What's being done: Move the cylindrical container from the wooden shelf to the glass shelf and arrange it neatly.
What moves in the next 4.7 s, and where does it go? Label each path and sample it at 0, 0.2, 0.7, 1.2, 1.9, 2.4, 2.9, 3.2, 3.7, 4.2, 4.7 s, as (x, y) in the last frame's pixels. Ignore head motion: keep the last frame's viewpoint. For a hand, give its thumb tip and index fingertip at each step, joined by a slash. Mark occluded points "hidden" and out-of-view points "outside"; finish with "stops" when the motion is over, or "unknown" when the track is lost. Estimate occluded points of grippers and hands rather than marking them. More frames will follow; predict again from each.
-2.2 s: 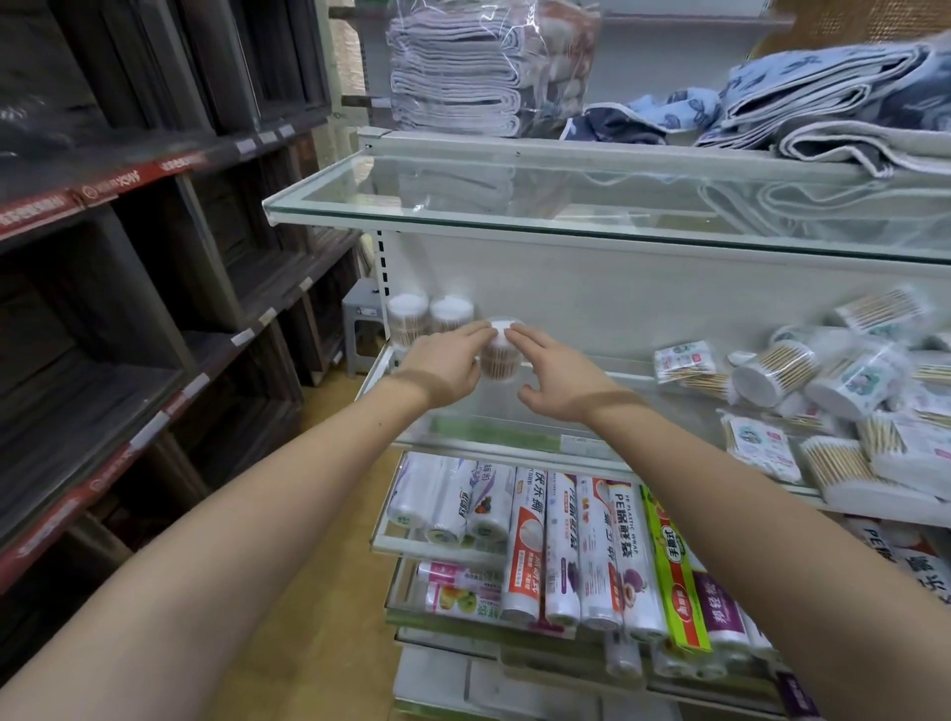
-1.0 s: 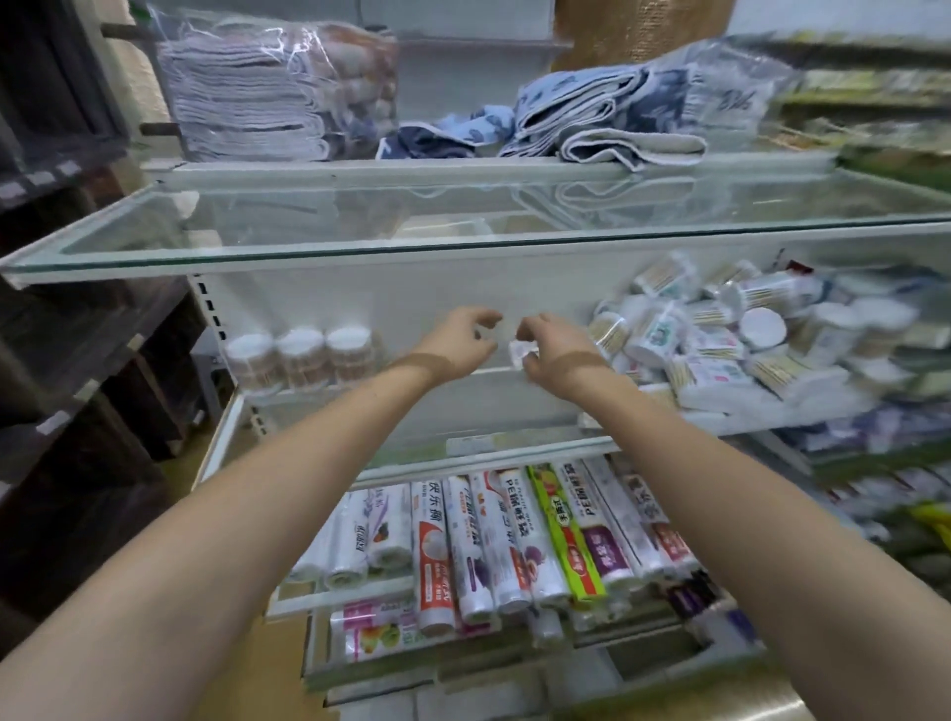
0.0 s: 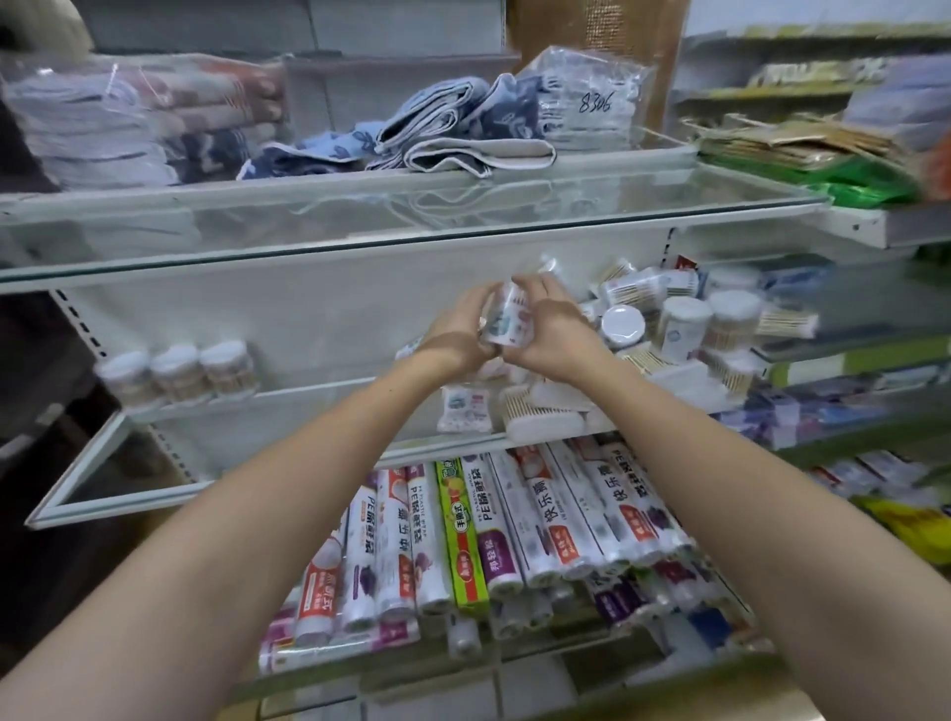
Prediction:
clear cotton swab jar with white lid: (507, 314) (482, 310) (323, 385) (214, 405) (170, 405) (168, 409) (158, 400) (152, 399) (137, 396) stops
left hand: (498, 352)/(496, 283) (479, 347)/(471, 275) (332, 429)/(296, 352) (218, 449)/(188, 377) (173, 448)/(158, 370) (171, 448)/(157, 371) (159, 439)/(148, 365) (154, 435)/(140, 360) (139, 436)/(124, 361) (142, 445)/(128, 371) (139, 442)/(119, 368)
right hand: (494, 352)/(517, 280) (478, 348)/(488, 272) (331, 426)/(331, 354) (235, 440)/(220, 365) (193, 439)/(183, 376) (184, 444)/(178, 368) (179, 435)/(176, 364) (177, 431)/(171, 360) (160, 431)/(154, 358) (158, 438)/(166, 364) (168, 422)/(170, 361)

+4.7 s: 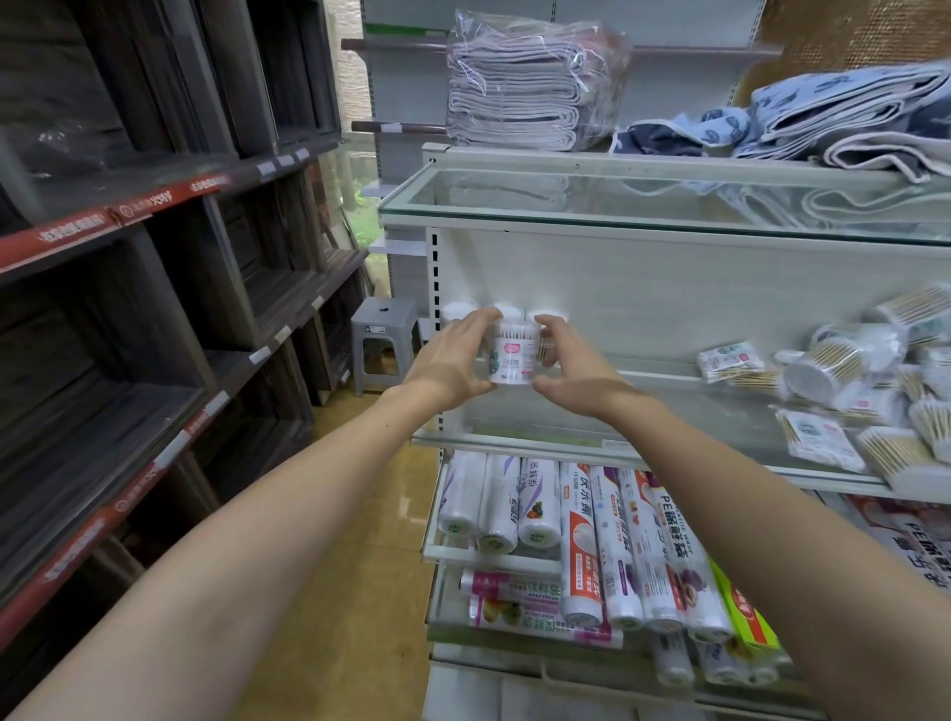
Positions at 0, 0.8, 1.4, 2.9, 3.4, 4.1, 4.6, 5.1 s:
clear cotton swab jar with white lid: (514, 352) (501, 369) (469, 375) (461, 350) (452, 350) stops
left hand: (498, 388)/(495, 317) (487, 383)/(490, 337) (440, 352)/(478, 329) (466, 331)/(479, 318) (706, 368)/(719, 347) (889, 356)/(889, 330) (935, 353)/(920, 321) (939, 344)/(933, 340)
right hand: (530, 376)/(534, 319) (490, 380)/(505, 342) (482, 387)/(476, 358) (508, 369)/(502, 336) (763, 391)/(770, 365) (927, 360)/(935, 338) outside outside

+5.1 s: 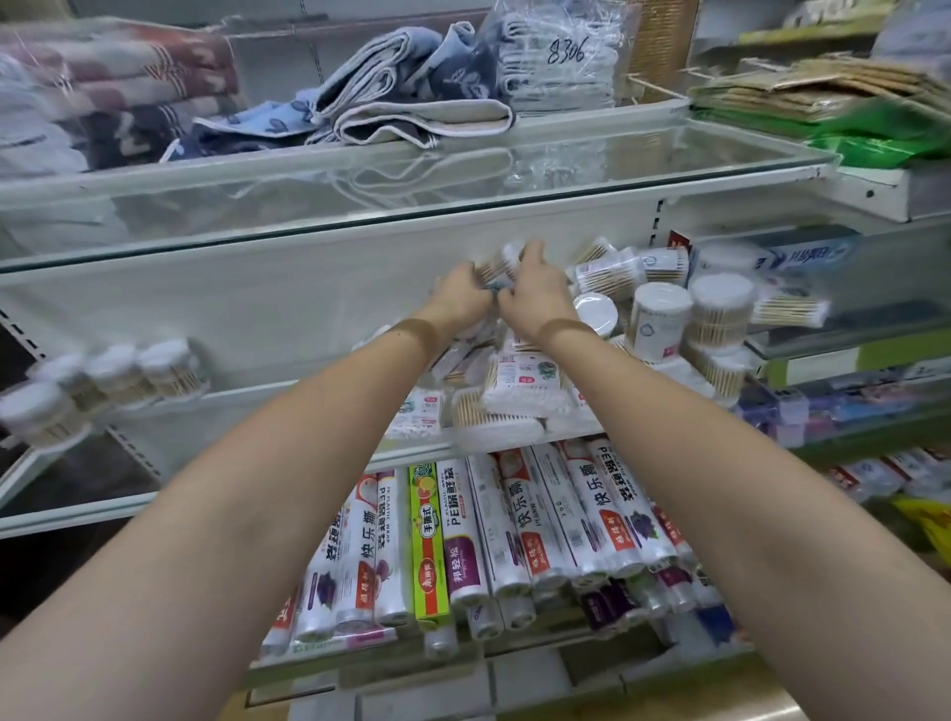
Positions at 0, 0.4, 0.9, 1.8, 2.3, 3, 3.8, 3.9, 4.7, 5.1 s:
clear cotton swab jar with white lid: (498, 266) (468, 252) (327, 291) (220, 344) (229, 361) (235, 362) (252, 361) (252, 362) (239, 384) (233, 402)
left hand: (491, 300)/(487, 297) (453, 278)/(444, 242) (326, 330)/(297, 296) (207, 382)/(174, 353) (200, 407)/(189, 331) (214, 408)/(185, 337) (217, 413)/(200, 334) (219, 414)/(201, 335) (213, 427)/(192, 353) (210, 440)/(183, 371)
right hand: (514, 287)/(524, 266) (487, 265)/(493, 242) (338, 298)/(341, 277) (197, 321)/(226, 331) (185, 340)/(216, 341) (219, 409)/(226, 327) (233, 410)/(233, 326) (234, 410)/(233, 335) (237, 423)/(228, 353) (235, 432)/(218, 362)

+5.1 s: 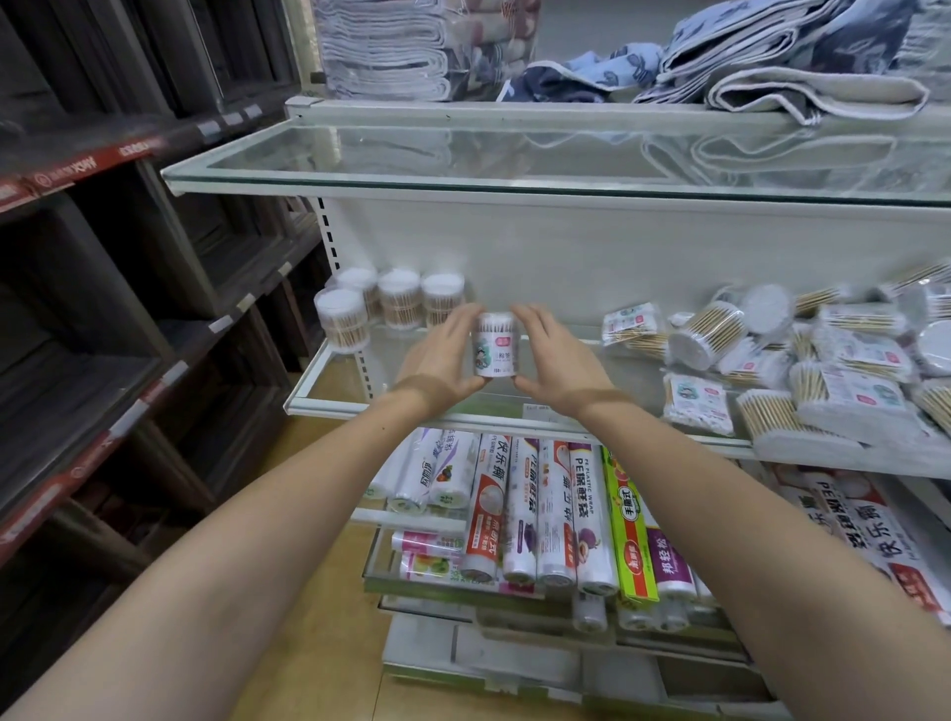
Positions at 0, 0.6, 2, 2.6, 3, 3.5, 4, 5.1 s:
clear cotton swab jar with white lid: (495, 345) (494, 341) (453, 346) (429, 341) (403, 329) (393, 323) stops
left hand: (490, 377)/(481, 307) (489, 369)/(473, 308) (433, 374)/(441, 301) (383, 349)/(424, 308) (370, 337)/(394, 309) (359, 324)/(376, 311) (381, 306)/(399, 307) (768, 332)/(772, 296)
right hand: (515, 375)/(516, 306) (508, 376)/(513, 307) (464, 381)/(461, 310) (435, 343)/(437, 322) (409, 344)/(406, 313) (392, 336)/(391, 309) (409, 332)/(412, 310) (817, 333)/(822, 311)

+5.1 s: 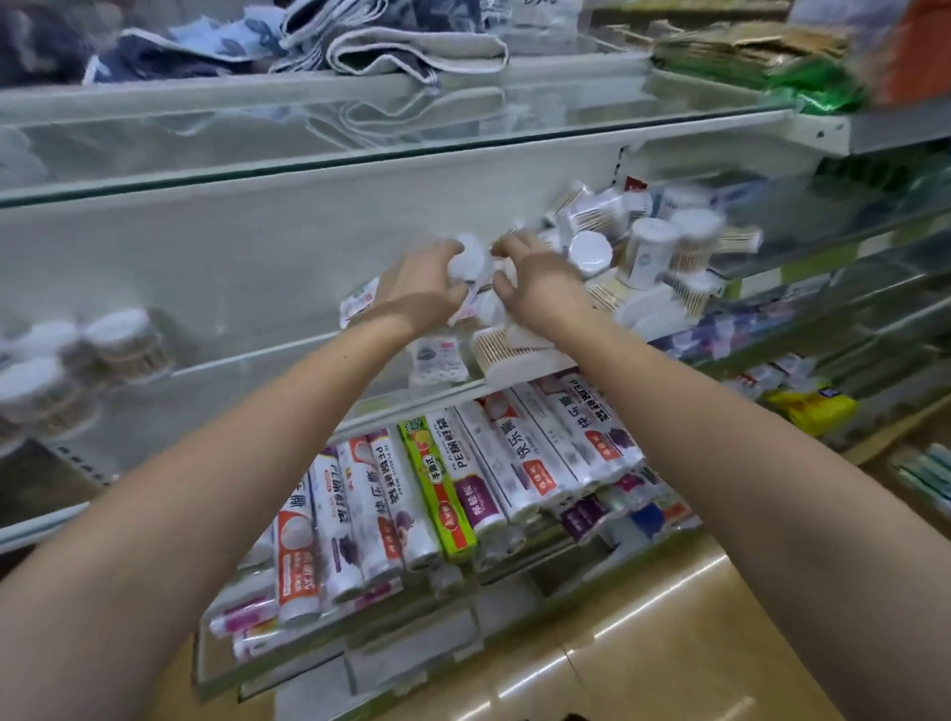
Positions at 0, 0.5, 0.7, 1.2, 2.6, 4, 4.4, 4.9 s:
clear cotton swab jar with white lid: (468, 259) (452, 256) (466, 242) (394, 242) (184, 344) (158, 367) (164, 377) (135, 378)
clear cotton swab jar with white lid: hidden (435, 281) (433, 282) (405, 320) hidden (342, 346) stops
left hand: (461, 280)/(458, 247) (445, 280)/(433, 256) (433, 275)/(423, 254) (411, 283)/(370, 249) (214, 391)/(159, 308) (160, 414)/(128, 325) (183, 423)/(132, 325) (144, 435)/(99, 344)
right hand: (496, 270)/(497, 249) (453, 276)/(466, 234) (456, 259)/(477, 226) (413, 228)/(419, 220) (186, 333)/(194, 307) (165, 413)/(150, 315) (186, 431)/(156, 327) (163, 431)/(145, 333)

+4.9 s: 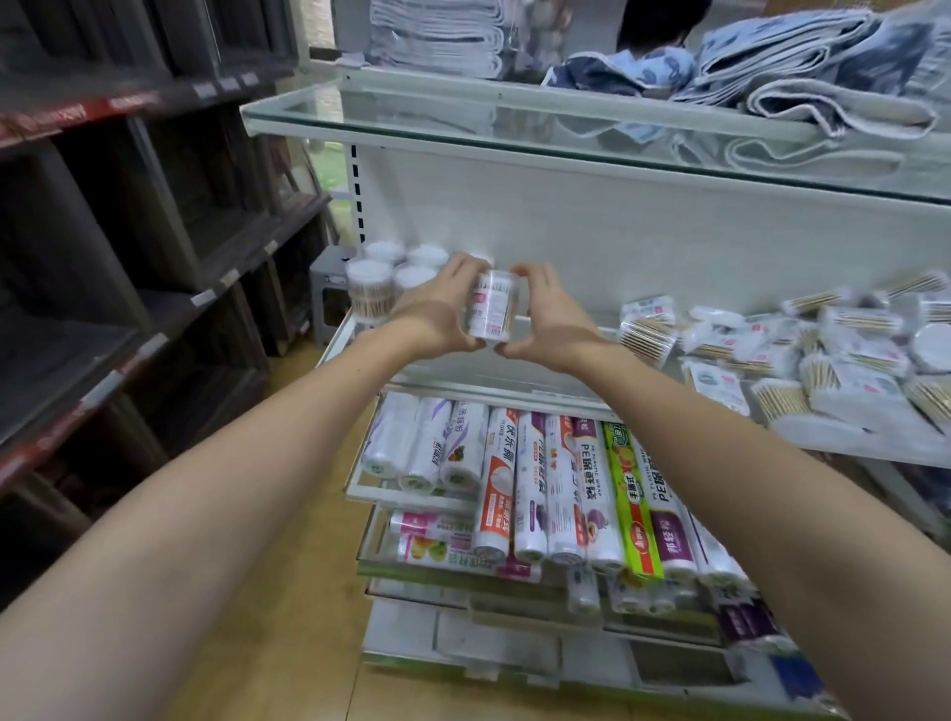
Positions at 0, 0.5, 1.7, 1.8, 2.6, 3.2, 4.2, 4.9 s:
clear cotton swab jar with white lid: (492, 305) (488, 316) (492, 314) (492, 315) (475, 326) (470, 307) (458, 294) (458, 294)
left hand: (486, 348)/(489, 271) (482, 365)/(481, 278) (455, 323)/(483, 280) (454, 326)/(485, 280) (442, 321)/(479, 287) (440, 313)/(464, 281) (521, 288)/(541, 274) (880, 354)/(912, 332)
right hand: (496, 351)/(512, 275) (481, 356)/(494, 284) (483, 357)/(496, 286) (484, 357)/(496, 287) (502, 330)/(493, 307) (491, 327)/(481, 299) (588, 327)/(578, 292) outside

